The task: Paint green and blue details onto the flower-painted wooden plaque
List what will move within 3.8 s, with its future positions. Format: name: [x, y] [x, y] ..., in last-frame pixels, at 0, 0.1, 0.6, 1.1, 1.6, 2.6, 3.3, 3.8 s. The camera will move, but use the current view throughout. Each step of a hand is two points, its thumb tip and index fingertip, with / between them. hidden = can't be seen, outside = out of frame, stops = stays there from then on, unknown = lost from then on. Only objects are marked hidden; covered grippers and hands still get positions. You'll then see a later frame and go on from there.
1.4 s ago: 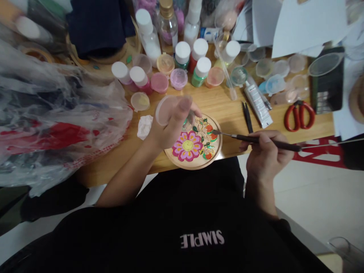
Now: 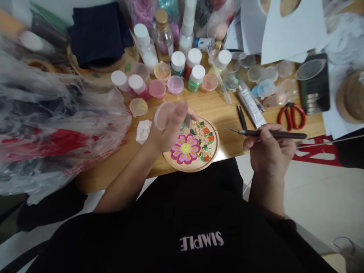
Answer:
dark-handled palette knife: [263, 133] [264, 134] [253, 134] [255, 133] [251, 127] stops
left hand: [179, 109]/[199, 125] [177, 109]/[198, 126] [176, 111]/[197, 126] [177, 111]/[199, 125] [184, 102]/[196, 127] stops
right hand: [262, 129]/[259, 132] [266, 127]/[261, 132] [250, 128]/[250, 132] [254, 127]/[253, 131] [249, 117]/[246, 125] stops

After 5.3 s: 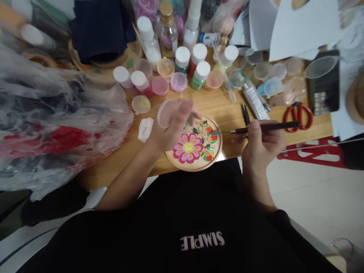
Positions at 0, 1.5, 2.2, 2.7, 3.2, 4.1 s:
dark-handled palette knife: [257, 128] [255, 129] [258, 128] [257, 128] [262, 128] [254, 113]
right hand: [254, 119]/[251, 128] [252, 120]/[249, 128] [255, 119]/[252, 127] [254, 119]/[251, 127] [260, 119]/[256, 127] [261, 103]/[244, 114]

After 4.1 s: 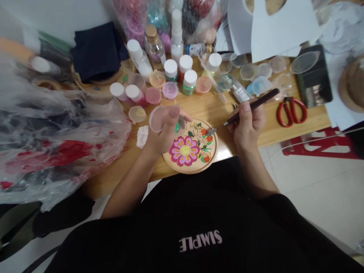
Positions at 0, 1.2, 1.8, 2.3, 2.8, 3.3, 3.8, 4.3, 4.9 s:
dark-handled palette knife: [243, 112] [245, 111] [248, 112] [243, 114] [242, 115] [242, 115] [250, 110] [237, 140] [246, 167]
small flip-lid cup of green paint: [179, 124] [180, 124] [180, 124] [181, 124] [181, 123] [180, 123] [177, 122] [170, 120] [171, 124]
left hand: [175, 107]/[191, 126] [177, 107]/[191, 127] [178, 108]/[190, 129] [176, 108]/[191, 129] [176, 108]/[193, 127] [176, 107]/[192, 128] [173, 101]/[188, 123] [166, 94]/[181, 118] [163, 97]/[181, 114]
right hand: [247, 103]/[235, 114] [248, 104]/[235, 112] [251, 104]/[239, 111] [245, 106]/[235, 114] [243, 108]/[233, 115] [243, 106]/[234, 114] [261, 97]/[246, 109] [248, 127]/[235, 134] [261, 164]/[248, 161]

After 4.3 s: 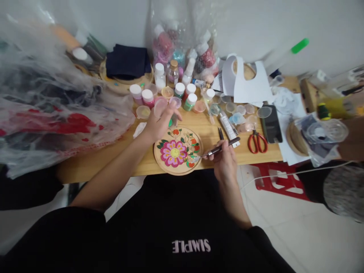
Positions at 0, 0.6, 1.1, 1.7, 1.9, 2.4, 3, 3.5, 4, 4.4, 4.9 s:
dark-handled palette knife: [217, 149] [221, 173] [226, 160] [223, 159] [225, 160] [223, 161] [227, 162] stops
small flip-lid cup of green paint: [171, 121] [171, 124] [174, 126] stops
left hand: [176, 99]/[179, 123] [174, 100]/[180, 120] [178, 103]/[182, 124] [178, 106]/[184, 128] [178, 104]/[183, 127] [178, 100]/[183, 127] [182, 108]/[184, 128] [184, 109]/[184, 128] [184, 104]/[184, 127] stops
right hand: [226, 139]/[217, 147] [232, 168]/[224, 169] [229, 152]/[227, 156] [224, 152]/[225, 157] [227, 152]/[226, 157] [223, 153]/[223, 158] stops

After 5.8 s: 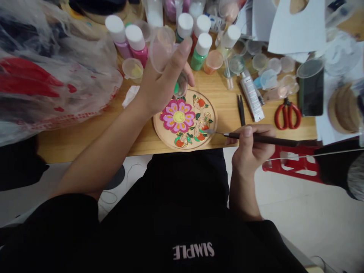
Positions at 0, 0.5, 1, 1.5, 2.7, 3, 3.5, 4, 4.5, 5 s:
dark-handled palette knife: [251, 137] [255, 139] [256, 140] [256, 140] [270, 129] [269, 115] [239, 102] [232, 97] [237, 96] [264, 116]
small flip-lid cup of green paint: [179, 85] [178, 85] [179, 85] [179, 85] [181, 83] [184, 83] [186, 89] [187, 90] [187, 89] [188, 87]
left hand: [196, 18]/[192, 88] [199, 15]/[193, 88] [200, 16]/[193, 87] [197, 15]/[192, 88] [187, 29]/[187, 90] [193, 34]/[191, 93] [190, 45]/[194, 96] [195, 52]/[193, 98] [195, 48]/[193, 100] [196, 44]/[195, 98]
right hand: [246, 128]/[246, 134] [253, 129]/[251, 136] [250, 128]/[250, 136] [251, 129]/[250, 136] [279, 114]/[266, 127] [286, 93]/[266, 115] [217, 97]/[219, 96] [211, 98]/[212, 94] [223, 95]/[222, 96] [254, 108]/[249, 111]

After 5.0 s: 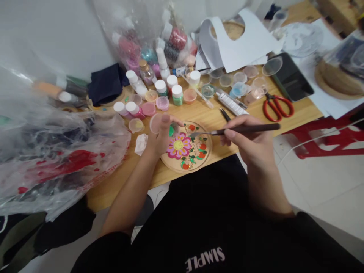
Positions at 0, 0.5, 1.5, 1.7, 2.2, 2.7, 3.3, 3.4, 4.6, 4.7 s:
dark-handled palette knife: [234, 131] [252, 157] [248, 155] [252, 150] [248, 148] [249, 147] [249, 147] [250, 147] [248, 126] [249, 125]
left hand: [165, 112]/[183, 130] [167, 108]/[181, 127] [159, 115]/[183, 129] [160, 114]/[183, 129] [164, 113]/[183, 130] [160, 113]/[184, 129] [160, 113]/[184, 131] [164, 115]/[184, 132] [159, 118]/[182, 130] [162, 117]/[183, 129]
right hand: [222, 130]/[225, 129] [234, 156]/[238, 154] [230, 154]/[236, 152] [237, 144]/[243, 149] [235, 141]/[238, 146] [234, 140]/[238, 146] [232, 140]/[236, 146] [233, 140]/[237, 146] [222, 130]/[226, 133] [224, 130]/[228, 132]

